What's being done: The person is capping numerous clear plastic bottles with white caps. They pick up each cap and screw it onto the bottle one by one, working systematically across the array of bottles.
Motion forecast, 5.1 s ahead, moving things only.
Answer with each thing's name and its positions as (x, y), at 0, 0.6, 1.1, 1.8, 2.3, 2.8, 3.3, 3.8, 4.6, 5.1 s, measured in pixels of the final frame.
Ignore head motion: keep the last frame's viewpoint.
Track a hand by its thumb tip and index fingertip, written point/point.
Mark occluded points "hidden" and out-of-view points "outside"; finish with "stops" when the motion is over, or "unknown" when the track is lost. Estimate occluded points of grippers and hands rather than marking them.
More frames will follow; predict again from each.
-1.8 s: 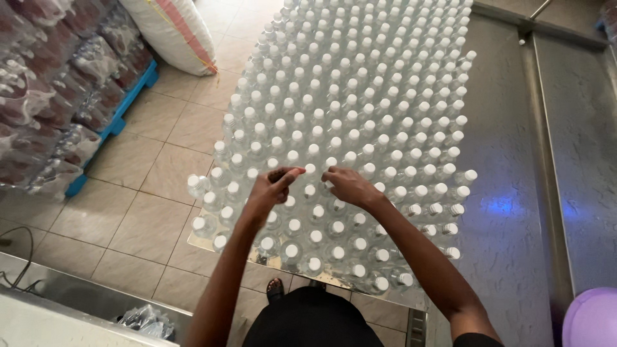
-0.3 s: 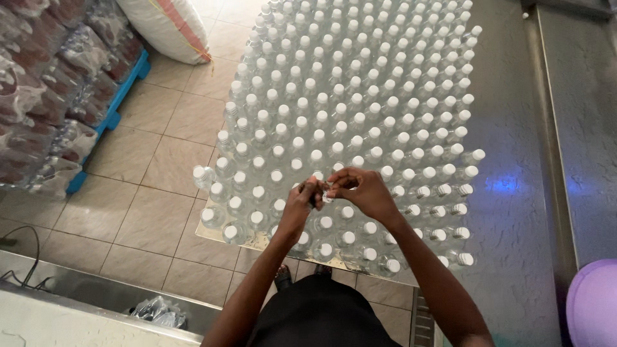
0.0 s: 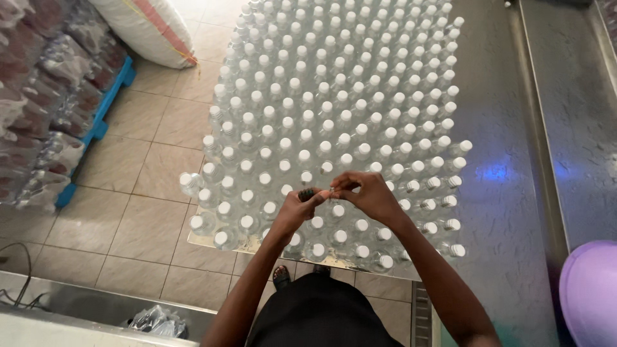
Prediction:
bunch of clear printed cap seals: (307, 196) (317, 201) (326, 201) (334, 178) hidden hidden hidden hidden hidden (301, 174)
clear plastic cap seal: (333, 194) (345, 204) (356, 201) (365, 182) (364, 154) (346, 153) (346, 155) (349, 158) (348, 162) hidden
left hand: (328, 191)/(328, 199) (342, 201)/(341, 203) (351, 203)/(351, 202) (358, 180)/(360, 178) (366, 154)/(363, 148) (345, 162)/(345, 149) (342, 160)/(344, 153) (342, 164)/(344, 155) (333, 145)/(336, 135) (303, 152)/(316, 150)
right hand: (334, 197)/(332, 185) (348, 209)/(351, 205) (355, 203)/(355, 197) (365, 190)/(371, 177) (366, 163)/(367, 159) (349, 159)/(350, 157) (347, 155)/(349, 156) (350, 164)/(345, 151) (349, 170)/(340, 155) (351, 171)/(340, 160)

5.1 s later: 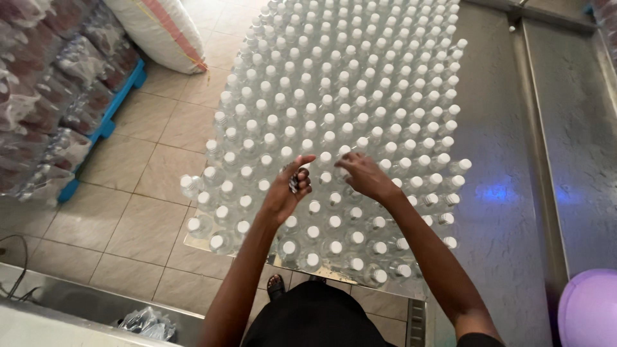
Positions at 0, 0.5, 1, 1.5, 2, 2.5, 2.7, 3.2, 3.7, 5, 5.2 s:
bunch of clear printed cap seals: (297, 180) (305, 197) (306, 199) (330, 200) hidden hidden hidden hidden hidden (316, 207) (309, 216)
clear plastic cap seal: hidden (309, 189) (324, 190) (352, 203) (371, 202) (375, 173) (373, 172) (369, 180) (370, 182) hidden hidden
left hand: (299, 159)/(313, 158) (298, 176)/(317, 167) (298, 178)/(319, 180) (348, 201)/(345, 209) (371, 198)/(368, 198) (377, 171)/(375, 171) (374, 174)/(372, 174) (365, 180)/(365, 180) (365, 180)/(359, 178) (307, 186)/(330, 180) (304, 195)/(324, 188)
right hand: (347, 181)/(337, 169) (305, 195)/(307, 179) (324, 192)/(327, 185) (357, 203)/(358, 197) (380, 211)/(384, 209) (385, 176)/(388, 172) (382, 174)/(385, 171) (380, 184)/(383, 181) (377, 190)/(379, 174) (315, 206)/(320, 193) (310, 211)/(315, 202)

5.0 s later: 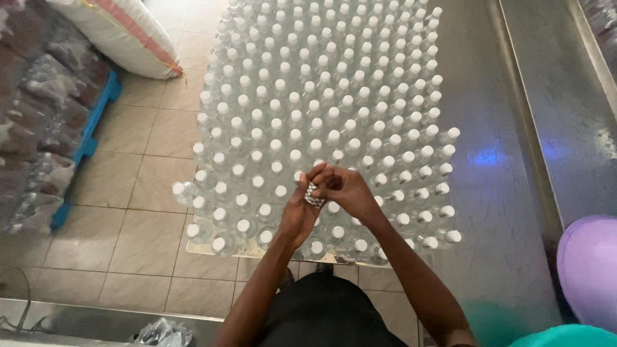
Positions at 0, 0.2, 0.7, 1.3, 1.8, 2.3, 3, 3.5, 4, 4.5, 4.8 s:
bunch of clear printed cap seals: (313, 195) (308, 204) (307, 214) (341, 201) hidden hidden hidden hidden hidden hidden hidden
clear plastic cap seal: hidden hidden (312, 205) (358, 199) (383, 202) (389, 195) (380, 188) (392, 152) (386, 154) (386, 158) (388, 159)
left hand: (301, 175)/(323, 165) (299, 184)/(318, 174) (298, 193)/(322, 187) (349, 186)/(357, 199) (382, 204)/(376, 203) (389, 199)/(379, 196) (387, 195)/(384, 181) (388, 163)/(388, 147) (388, 159)/(385, 153) (379, 168)/(381, 156) (382, 167)/(384, 156)
right hand: (312, 193)/(315, 180) (307, 199)/(312, 190) (315, 210)/(318, 205) (363, 201)/(363, 188) (391, 199)/(385, 192) (397, 193)/(394, 187) (387, 192)/(387, 187) (400, 152)/(400, 152) (392, 153)/(391, 155) (394, 158)/(395, 153) (395, 166)/(394, 155)

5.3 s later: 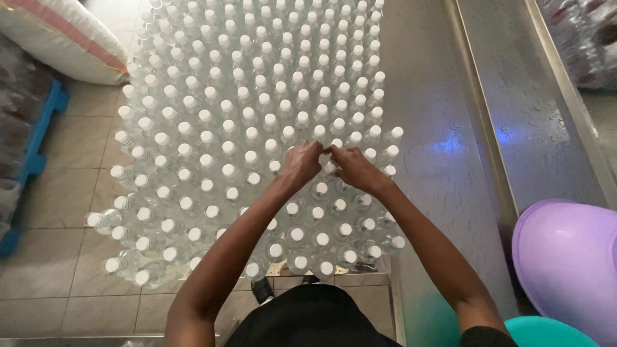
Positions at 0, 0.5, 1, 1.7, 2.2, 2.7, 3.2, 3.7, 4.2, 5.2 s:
clear plastic cap seal: hidden hidden hidden hidden (260, 226) (296, 215) (312, 230) (312, 220) (327, 200) (353, 150)
left hand: (319, 168)/(322, 154) (279, 208)/(277, 191) (265, 227)/(262, 216) (239, 212)/(257, 200) (243, 213)/(260, 204) (293, 211)/(298, 225) (310, 224)/(306, 231) (308, 215)/(307, 227) (328, 193)/(325, 203) (350, 153)/(349, 153)
right hand: (333, 175)/(328, 155) (335, 182)/(323, 168) (334, 178)/(326, 173) (251, 235)/(251, 214) (262, 225)/(264, 217) (297, 225)/(296, 208) (315, 226)/(308, 217) (318, 219)/(317, 217) (334, 214)/(335, 207) (360, 154)/(364, 153)

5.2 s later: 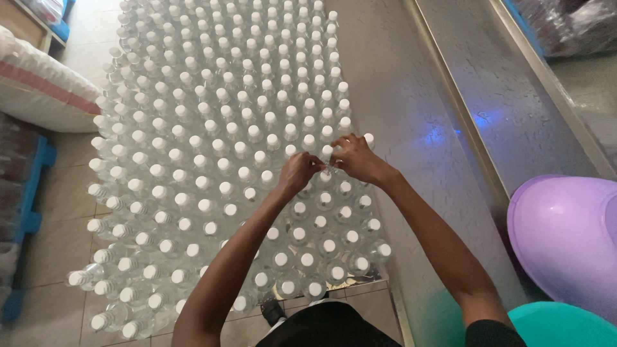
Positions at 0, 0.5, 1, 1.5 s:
right hand: (334, 166)/(338, 164) (331, 174)/(333, 173) (325, 177)/(328, 176) (333, 182)/(328, 173)

